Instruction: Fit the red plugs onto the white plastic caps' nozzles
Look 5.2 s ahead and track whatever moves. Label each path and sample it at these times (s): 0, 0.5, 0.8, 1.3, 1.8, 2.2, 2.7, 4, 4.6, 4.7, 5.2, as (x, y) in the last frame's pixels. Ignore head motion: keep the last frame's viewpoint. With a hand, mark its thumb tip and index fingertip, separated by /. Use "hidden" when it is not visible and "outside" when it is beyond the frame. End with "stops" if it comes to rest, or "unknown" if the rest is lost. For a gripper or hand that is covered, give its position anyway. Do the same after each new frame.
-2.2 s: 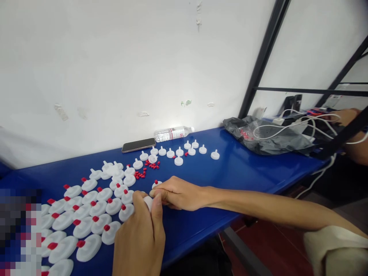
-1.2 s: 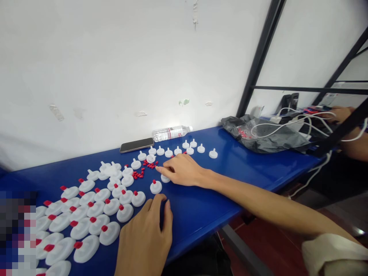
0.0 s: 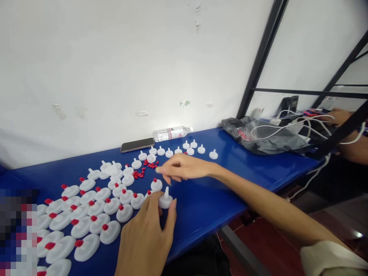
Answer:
white plastic nozzle cap: (166, 201) (167, 202) (167, 202) (168, 202) (163, 198) (162, 198) (161, 199) (162, 202) (161, 202) (162, 202) (169, 175)
small red plug: hidden (174, 156) hidden hidden hidden (163, 189) hidden hidden hidden hidden hidden
left hand: (166, 202)/(163, 199) (168, 204)/(164, 199) (168, 203)/(165, 199) (168, 204)/(165, 198) (163, 198)/(161, 188) (166, 197)/(162, 192) (167, 198)/(158, 199) (162, 206)/(160, 196) (161, 205)/(159, 200) (162, 204)/(160, 203) (165, 203)/(164, 195)
right hand: (161, 173)/(169, 183) (176, 159)/(174, 157) (176, 159)/(174, 155) (171, 159)/(171, 161) (166, 186)/(162, 181) (166, 200)/(163, 190) (162, 200)/(172, 188) (154, 195)/(174, 197) (155, 196)/(171, 200) (155, 195)/(171, 199) (159, 168)/(180, 174)

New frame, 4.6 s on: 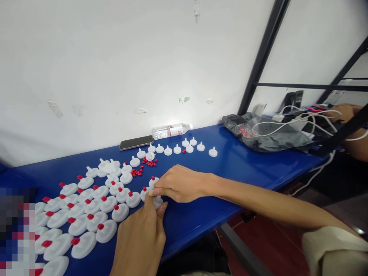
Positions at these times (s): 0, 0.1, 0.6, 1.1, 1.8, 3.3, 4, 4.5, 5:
white plastic nozzle cap: (158, 201) (158, 201) (166, 173) (163, 174) stops
white plastic nozzle cap: (213, 153) (213, 153) (213, 153) (213, 153) (167, 204) (163, 202) (165, 202) (164, 204) (157, 202)
small red plug: (184, 152) (184, 152) (184, 152) (184, 152) (184, 152) (184, 152) (170, 169) (167, 194) (161, 192)
left hand: (158, 204)/(157, 198) (160, 203)/(158, 201) (162, 202)/(162, 193) (161, 201)/(165, 193) (171, 202)/(170, 201) (164, 200)/(164, 187) (170, 201)/(168, 197) (170, 201)/(169, 205) (164, 197)/(162, 197)
right hand: (152, 194)/(168, 199) (151, 194)/(169, 198) (156, 166)/(178, 172) (204, 133)/(209, 137) (161, 185)/(163, 184) (183, 151)/(182, 152) (172, 175)/(168, 170) (172, 206)/(166, 194) (163, 194)/(163, 192)

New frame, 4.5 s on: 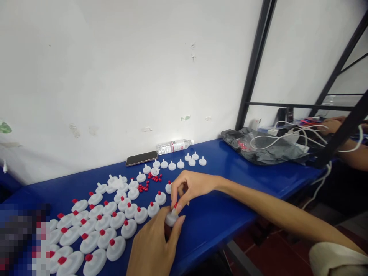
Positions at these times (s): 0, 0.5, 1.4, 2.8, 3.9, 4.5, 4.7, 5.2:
white plastic nozzle cap: (171, 219) (165, 216) (164, 216) (184, 185) hidden (186, 165) (187, 165) (182, 175)
white plastic nozzle cap: (192, 163) (192, 163) (192, 163) hidden (177, 212) (175, 218) stops
left hand: (177, 216)/(176, 221) (171, 211)/(169, 212) (169, 213)/(164, 218) (171, 216)/(172, 209) (178, 216)/(177, 210) (177, 217)/(171, 217) stops
right hand: (180, 219)/(173, 208) (171, 207)/(171, 205) (166, 209)/(176, 213) (176, 174)/(195, 174) (178, 201)/(178, 199) (188, 162)/(192, 161) (187, 164)/(189, 162) (179, 180)/(180, 176)

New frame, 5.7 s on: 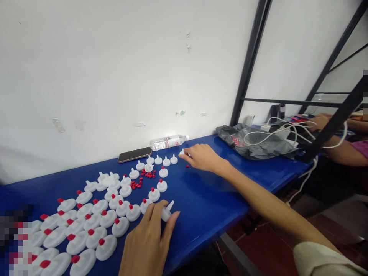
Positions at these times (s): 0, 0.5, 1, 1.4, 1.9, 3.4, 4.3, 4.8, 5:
white plastic nozzle cap: (166, 213) (159, 210) (161, 208) (160, 208) (159, 208) (157, 214) (159, 219) (158, 210) (159, 208)
small red plug: (187, 166) (179, 176) (164, 192) (161, 195) (163, 191) hidden hidden hidden hidden
left hand: (170, 213)/(165, 202) (165, 211)/(163, 201) (165, 208)/(155, 188) (164, 208)/(154, 188) (165, 207)/(154, 188) (161, 211)/(155, 193) (164, 217)/(166, 200) (167, 209)/(157, 193) (167, 207)/(161, 200)
right hand: (179, 156)/(187, 160) (178, 165)/(185, 170) (158, 185)/(165, 198) (156, 191)/(160, 199) (157, 187)/(163, 196) (162, 203)/(167, 206) (173, 205)/(167, 215) (162, 201)/(173, 206) (160, 192)/(179, 200)

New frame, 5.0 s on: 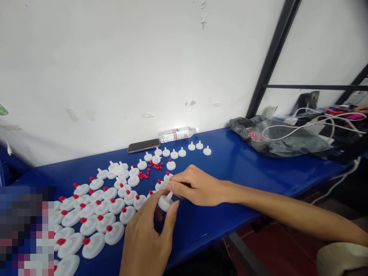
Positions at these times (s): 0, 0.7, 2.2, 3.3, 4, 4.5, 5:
white plastic nozzle cap: (165, 202) (165, 206) (164, 214) (170, 220) (163, 210) (161, 208) (161, 206)
left hand: (173, 202)/(168, 193) (163, 196)/(172, 222) (174, 203)/(174, 220) unknown
right hand: (166, 186)/(186, 196) (168, 189)/(181, 198) (172, 209)/(183, 214) (181, 216)/(190, 224) (170, 205)/(186, 215) (171, 204)/(185, 213) (170, 193)/(186, 207)

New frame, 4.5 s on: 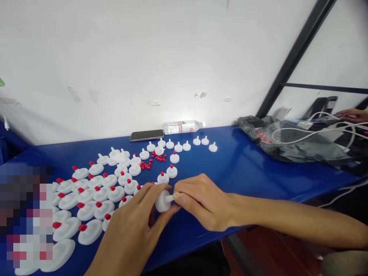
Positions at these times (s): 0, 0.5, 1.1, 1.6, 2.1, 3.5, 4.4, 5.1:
white plastic nozzle cap: (164, 201) (163, 199) (163, 198) (163, 206) (170, 215) (159, 197) (172, 212) (158, 200)
left hand: (172, 201)/(169, 191) (174, 202)/(165, 186) (172, 201)/(165, 184) (172, 205)/(167, 203) (179, 213)/(172, 211) (167, 194)/(170, 214) (177, 208)/(175, 208) (162, 193)/(163, 215)
right hand: (175, 199)/(190, 210) (177, 187)/(192, 203) (178, 183)/(198, 196) (173, 200)/(191, 208) (173, 206)/(190, 215) (175, 196)/(172, 190) (180, 200)/(173, 208) (173, 204)/(173, 196)

